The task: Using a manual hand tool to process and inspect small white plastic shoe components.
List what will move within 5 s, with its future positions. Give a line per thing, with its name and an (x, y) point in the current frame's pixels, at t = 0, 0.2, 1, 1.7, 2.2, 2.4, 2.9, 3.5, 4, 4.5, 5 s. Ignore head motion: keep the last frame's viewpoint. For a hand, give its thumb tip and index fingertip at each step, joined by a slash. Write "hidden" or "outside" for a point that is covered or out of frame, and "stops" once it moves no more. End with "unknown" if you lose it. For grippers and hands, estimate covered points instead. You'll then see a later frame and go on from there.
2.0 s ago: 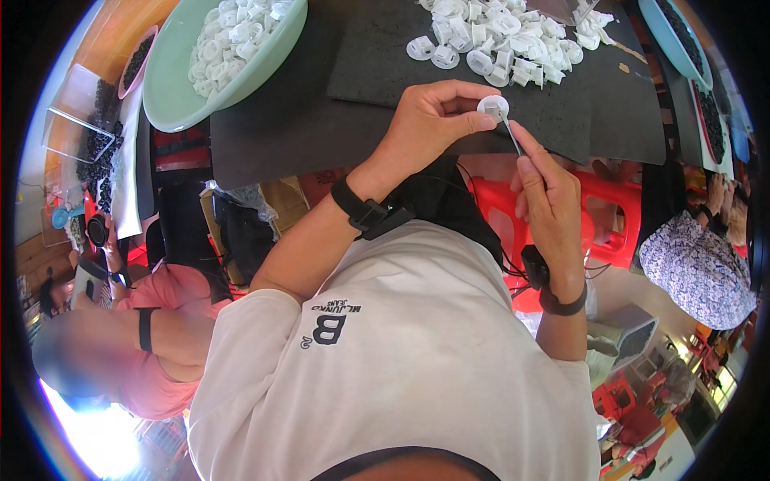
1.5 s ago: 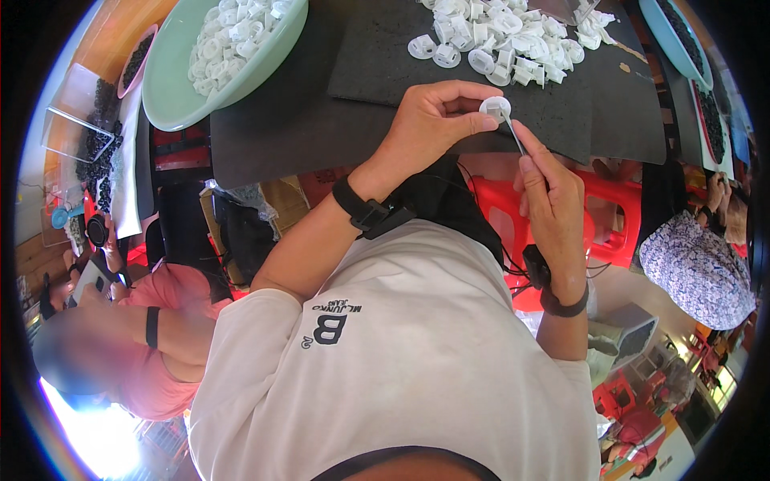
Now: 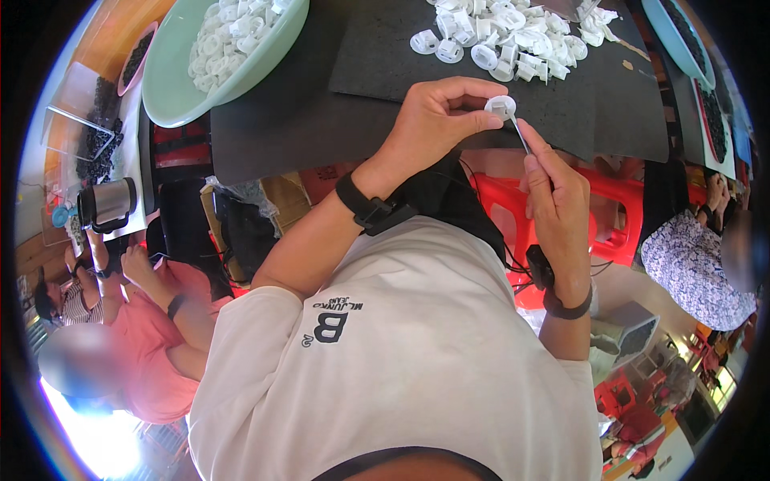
small round white plastic component: (500, 108) (500, 109) (501, 110) (501, 113) (505, 125) (505, 120) (509, 115) (504, 111) stops
yellow-handled metal hand tool: hidden hidden (527, 153) (532, 152) (532, 155) (534, 150) (537, 118) (538, 155) (529, 160) stops

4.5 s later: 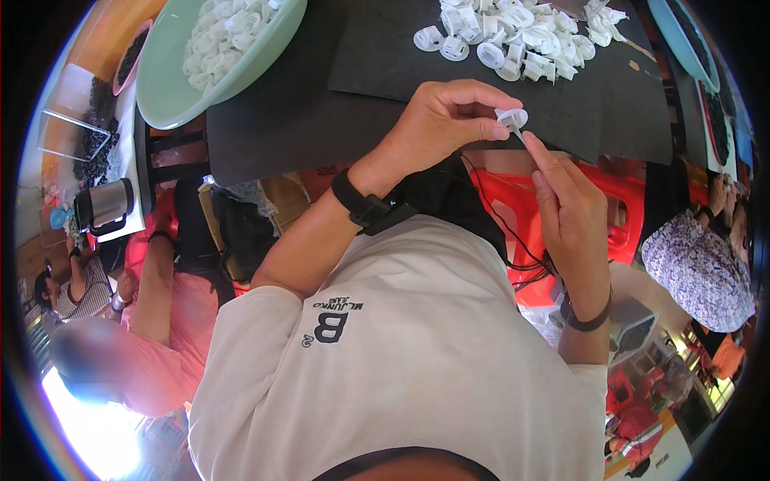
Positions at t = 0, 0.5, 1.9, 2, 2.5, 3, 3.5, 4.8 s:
small round white plastic component: (511, 119) (509, 117) (506, 118) (507, 113) (508, 115) (506, 121) (502, 106) (505, 107)
yellow-handled metal hand tool: (538, 164) (538, 164) (537, 163) (544, 162) (532, 159) (522, 160) (527, 156) (545, 166)
right hand: (544, 180)/(529, 136) (544, 177)/(530, 137) (538, 173)/(526, 132) (544, 173)/(537, 133) (532, 173)/(523, 130) (522, 169)/(511, 130) (532, 173)/(521, 130) (543, 174)/(537, 131)

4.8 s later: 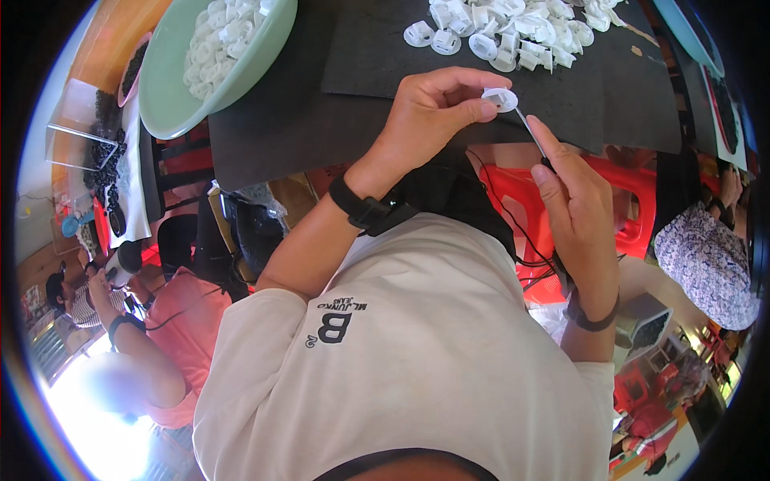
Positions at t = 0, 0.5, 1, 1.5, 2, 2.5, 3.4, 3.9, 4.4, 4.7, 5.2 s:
yellow-handled metal hand tool: (545, 159) (540, 156) (536, 153) (527, 142) (538, 158) (535, 153) (525, 147) (542, 145) (524, 149) (522, 142) (532, 152)
right hand: (543, 167)/(534, 123) (540, 166)/(528, 124) (536, 163)/(526, 123) (529, 146)/(516, 109) (539, 171)/(526, 127) (535, 166)/(527, 125) (516, 165)/(519, 120) (552, 163)/(531, 116) (526, 158)/(513, 115) (514, 154)/(507, 114) (537, 161)/(522, 123)

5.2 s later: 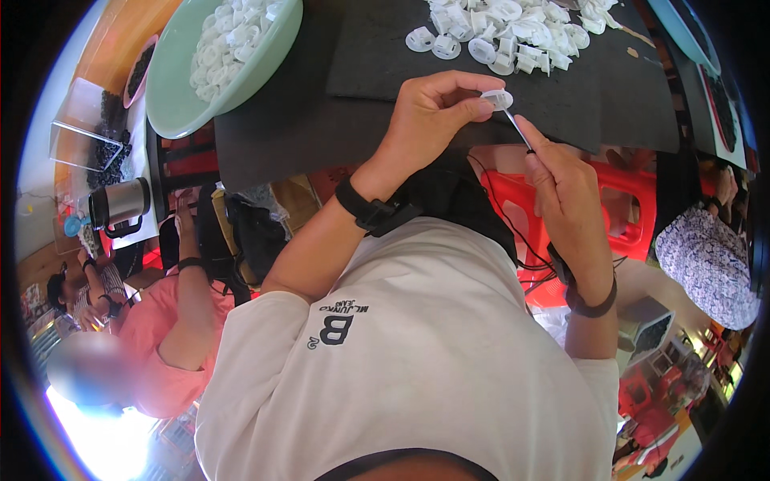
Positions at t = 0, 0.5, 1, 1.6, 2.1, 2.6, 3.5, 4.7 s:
small round white plastic component: (497, 100) (497, 98) (496, 99) (495, 89) (545, 88) (573, 110) (558, 105) (537, 97)
yellow-handled metal hand tool: (531, 152) (528, 144) (528, 142) (532, 127) (601, 124) (619, 116) (598, 144) (557, 151)
left hand: (488, 108)/(496, 84) (487, 103)/(497, 82) (488, 105)/(497, 84) (487, 101)/(496, 84) (532, 100)/(543, 71) (557, 125)/(572, 91) (553, 121)/(565, 90) (532, 110)/(540, 84)
right hand: (536, 160)/(521, 123) (531, 151)/(518, 118) (528, 148)/(516, 120) (531, 131)/(514, 100) (572, 129)/(590, 70) (581, 123)/(611, 58) (582, 149)/(594, 99) (553, 159)/(551, 123)

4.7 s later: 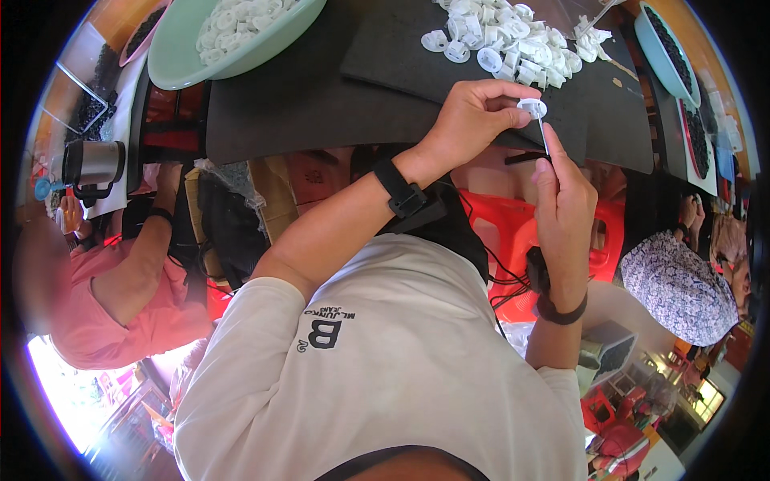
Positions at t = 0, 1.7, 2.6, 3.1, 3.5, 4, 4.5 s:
yellow-handled metal hand tool: (547, 156) (551, 182) (570, 199) (600, 190) (657, 168) (638, 109) (628, 101)
left hand: (526, 119)/(536, 97) (523, 120)/(536, 102) (519, 122)/(533, 104) outside (426, 65)/(451, 20) (437, 120)/(461, 89) (434, 126)/(455, 106)
right hand: (543, 163)/(544, 131) (547, 178)/(547, 139) (541, 171)/(540, 132) (540, 167)/(553, 129) (580, 135)/(601, 100) (602, 98)/(606, 94) (593, 41)/(605, 26)

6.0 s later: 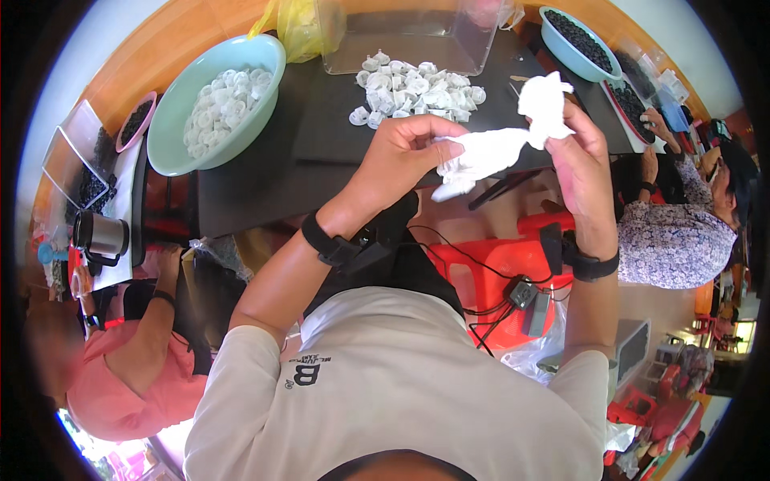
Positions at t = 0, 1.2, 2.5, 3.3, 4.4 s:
crumpled white tissue: (511, 136) (488, 170) (409, 266) (528, 472) (591, 480)
left hand: (459, 152)/(465, 139) (468, 172)/(494, 132) (441, 220)/(468, 185) (429, 391)/(471, 394) outside
right hand: (549, 126)/(541, 99) (478, 196)/(484, 148) (658, 250)/(666, 259) outside unknown

